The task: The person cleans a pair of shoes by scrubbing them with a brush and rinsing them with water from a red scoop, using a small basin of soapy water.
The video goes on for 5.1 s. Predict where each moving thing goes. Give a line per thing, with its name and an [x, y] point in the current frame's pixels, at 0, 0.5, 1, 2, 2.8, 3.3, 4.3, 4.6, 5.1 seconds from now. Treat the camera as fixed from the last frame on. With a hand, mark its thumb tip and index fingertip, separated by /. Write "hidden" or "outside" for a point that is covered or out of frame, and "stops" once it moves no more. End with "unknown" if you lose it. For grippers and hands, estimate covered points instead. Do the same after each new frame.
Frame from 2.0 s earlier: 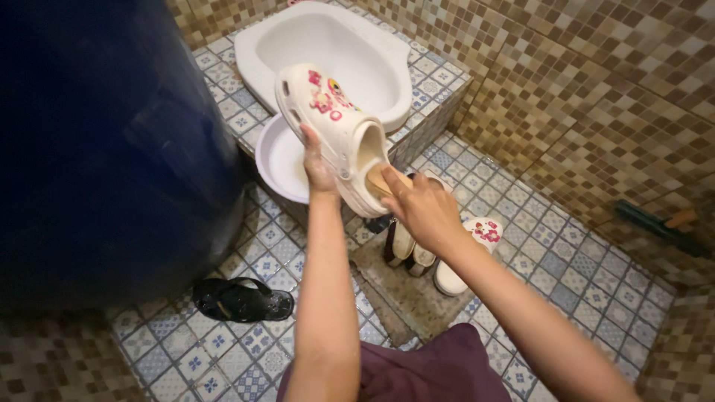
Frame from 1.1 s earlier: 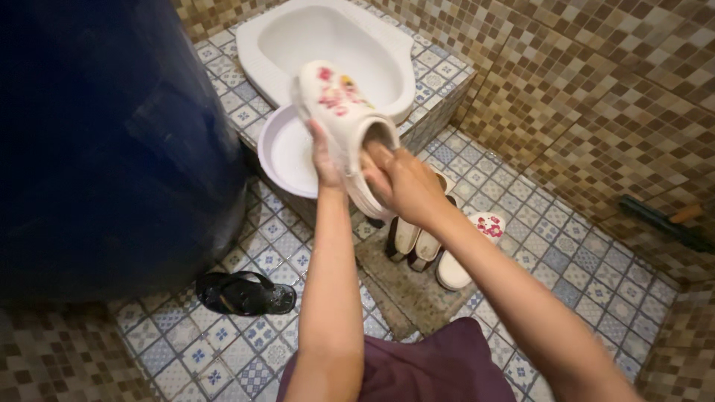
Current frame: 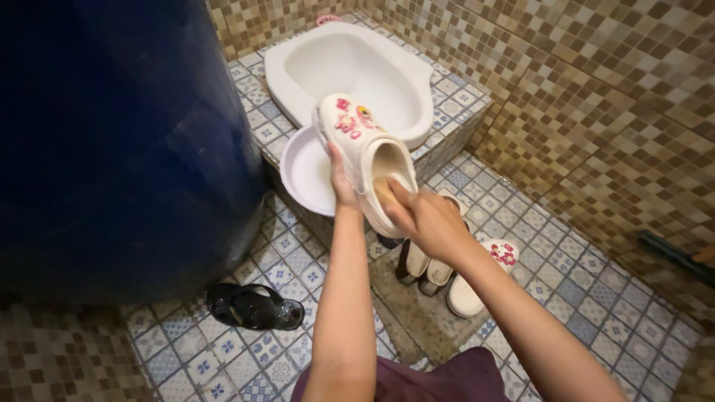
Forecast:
white clog with pink charms: [364, 156] [345, 155] [350, 152] [318, 203] [304, 198] [335, 178] [386, 229] [401, 218] [407, 208]
wooden scrub brush: [389, 194] [389, 202] [372, 162] [362, 136] [359, 193] [353, 120] [376, 181] [398, 128] [406, 122]
left hand: [327, 145]/[356, 125] [306, 148]/[330, 126] [316, 140]/[338, 119] [266, 169]/[306, 169] [279, 215]/[271, 184] [286, 147]/[327, 151] [393, 182]/[376, 167] [417, 217]/[404, 183] [420, 216]/[410, 194]
right hand: [392, 211]/[392, 183] [390, 219]/[396, 191] [373, 170]/[376, 159] [395, 185]/[360, 158] [339, 189]/[335, 159] [350, 146]/[353, 99] [374, 191]/[377, 166] [392, 141]/[397, 107] [400, 132]/[413, 121]

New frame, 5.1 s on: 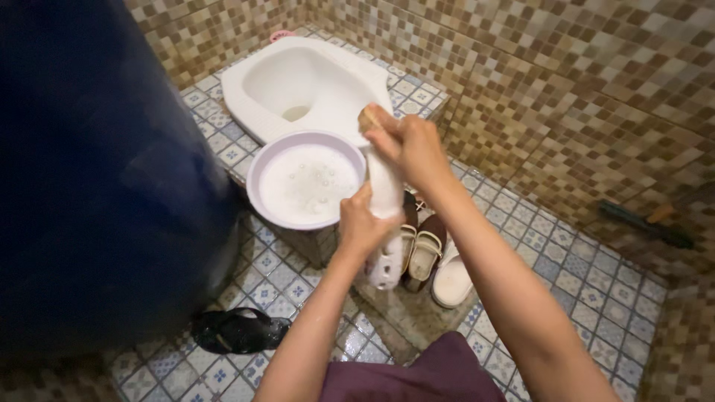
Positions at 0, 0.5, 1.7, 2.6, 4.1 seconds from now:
white clog with pink charms: [385, 207] [393, 205] [379, 238] [371, 199] [373, 222]
wooden scrub brush: [372, 124] [386, 121] [403, 163] [415, 141] [415, 167]
left hand: [399, 213]/[386, 192] [405, 217]/[393, 190] [402, 209]/[384, 178] [407, 209]/[387, 182] [398, 207]/[385, 175]
right hand: [367, 135]/[379, 122] [375, 130]/[387, 117] [395, 205]/[366, 181] [376, 179]/[367, 166] [382, 197]/[373, 185]

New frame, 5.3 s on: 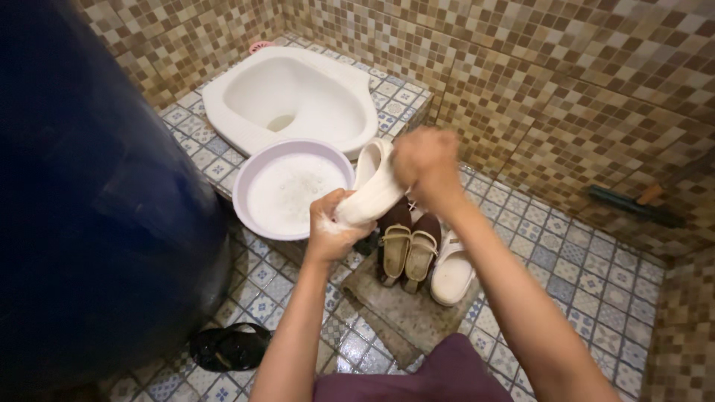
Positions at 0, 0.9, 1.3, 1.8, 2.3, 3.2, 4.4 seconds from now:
white clog with pink charms: [374, 190] [373, 177] [370, 179] [387, 177] [388, 198] [358, 177] [367, 215]
wooden scrub brush: [411, 151] [425, 134] [414, 158] [466, 137] [448, 137] [397, 175] [369, 166]
left hand: [372, 224]/[362, 199] [358, 222]/[339, 193] [358, 226]/[344, 203] [364, 239]/[350, 202] [383, 213]/[331, 156] [351, 184]/[339, 165] [348, 205]/[354, 191]
right hand: [393, 166]/[391, 157] [419, 141]/[416, 129] [409, 161]/[409, 147] [450, 137]/[447, 111] [420, 152]/[439, 115] [376, 191]/[417, 135] [378, 198]/[362, 157]

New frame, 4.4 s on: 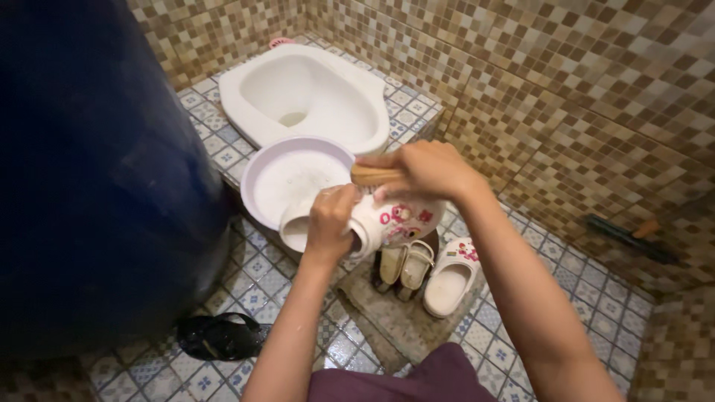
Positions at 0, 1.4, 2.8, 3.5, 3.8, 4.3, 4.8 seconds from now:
white clog with pink charms: [371, 223] [305, 184] [351, 186] [358, 198] [359, 197] [359, 184] [357, 169]
wooden scrub brush: [378, 175] [326, 149] [333, 206] [381, 130] [348, 188] [332, 197] [349, 170]
left hand: [352, 211]/[360, 198] [279, 185]/[257, 167] [346, 204]/[343, 187] [354, 230]/[332, 172] [353, 228]/[332, 176] [340, 212]/[330, 175] [348, 191]/[328, 154]
right hand: [384, 207]/[371, 166] [316, 143]/[314, 128] [338, 223]/[322, 197] [368, 152]/[375, 117] [341, 208]/[333, 177] [322, 214]/[315, 186] [348, 193]/[346, 157]

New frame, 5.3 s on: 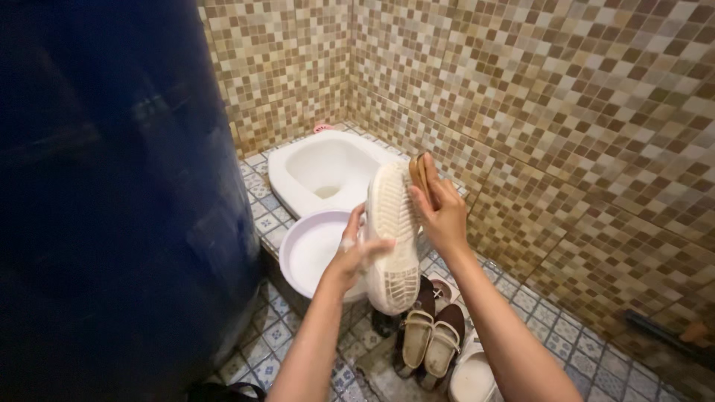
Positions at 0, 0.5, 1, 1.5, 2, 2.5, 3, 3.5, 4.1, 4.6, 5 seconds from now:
white clog with pink charms: [393, 234] [390, 259] [379, 237] [377, 213] [371, 205] [315, 218] [287, 231] [328, 228] [363, 230] [398, 250] [395, 251]
wooden scrub brush: [420, 181] [396, 235] [379, 186] [343, 212] [333, 217] [349, 224] [352, 283] [297, 190] [351, 197] [398, 169] [395, 178]
left hand: [392, 253]/[371, 203] [386, 257]/[377, 214] [382, 241]/[363, 209] [366, 227]/[362, 208] [362, 226]/[352, 206] [301, 214]/[287, 201] [286, 230]/[254, 216] [318, 220]/[303, 214] [355, 224]/[349, 215] [386, 240]/[379, 229] [386, 241]/[378, 231]
right hand: [410, 189]/[430, 154] [391, 257]/[385, 223] [370, 199]/[372, 180] [345, 214]/[353, 206] [337, 221]/[343, 208] [342, 217]/[351, 190] [330, 272]/[335, 275] [299, 208]/[308, 175] [346, 209]/[352, 180] [378, 172]/[391, 177] [379, 193]/[389, 201]

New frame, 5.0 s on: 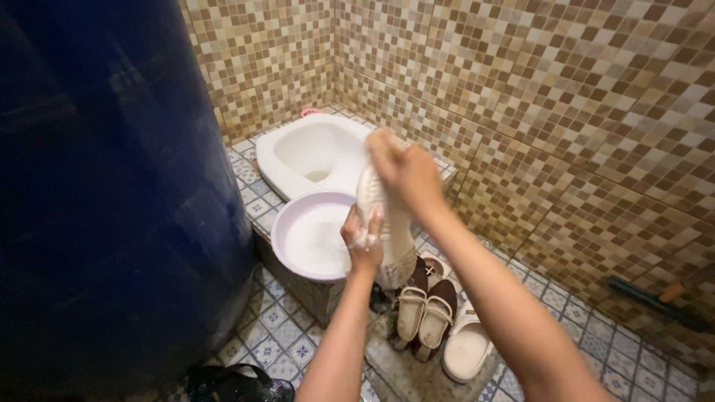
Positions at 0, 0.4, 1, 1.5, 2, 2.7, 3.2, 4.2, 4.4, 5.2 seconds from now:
white clog with pink charms: [389, 221] [359, 197] [333, 205] [324, 204] [321, 206] [358, 184] [305, 174] [324, 178] [321, 175] [346, 178]
wooden scrub brush: [385, 147] [373, 187] [379, 204] [370, 222] [361, 209] [401, 211] [383, 200] [345, 176] [328, 205] [340, 207]
left hand: [379, 211]/[371, 202] [347, 198]/[351, 202] [306, 201]/[318, 202] [294, 205]/[311, 208] [292, 208]/[310, 205] [323, 188]/[331, 171] [331, 219]/[313, 197] [316, 212]/[328, 197] [309, 206]/[324, 192] [327, 206]/[344, 191]
right hand: [371, 163]/[381, 171] [363, 197]/[374, 169] [370, 216]/[381, 190] [363, 241]/[368, 211] [354, 220]/[357, 192] [382, 226]/[384, 189] [337, 244]/[351, 234] [332, 190]/[342, 158] [324, 218]/[325, 185] [337, 220]/[338, 190]

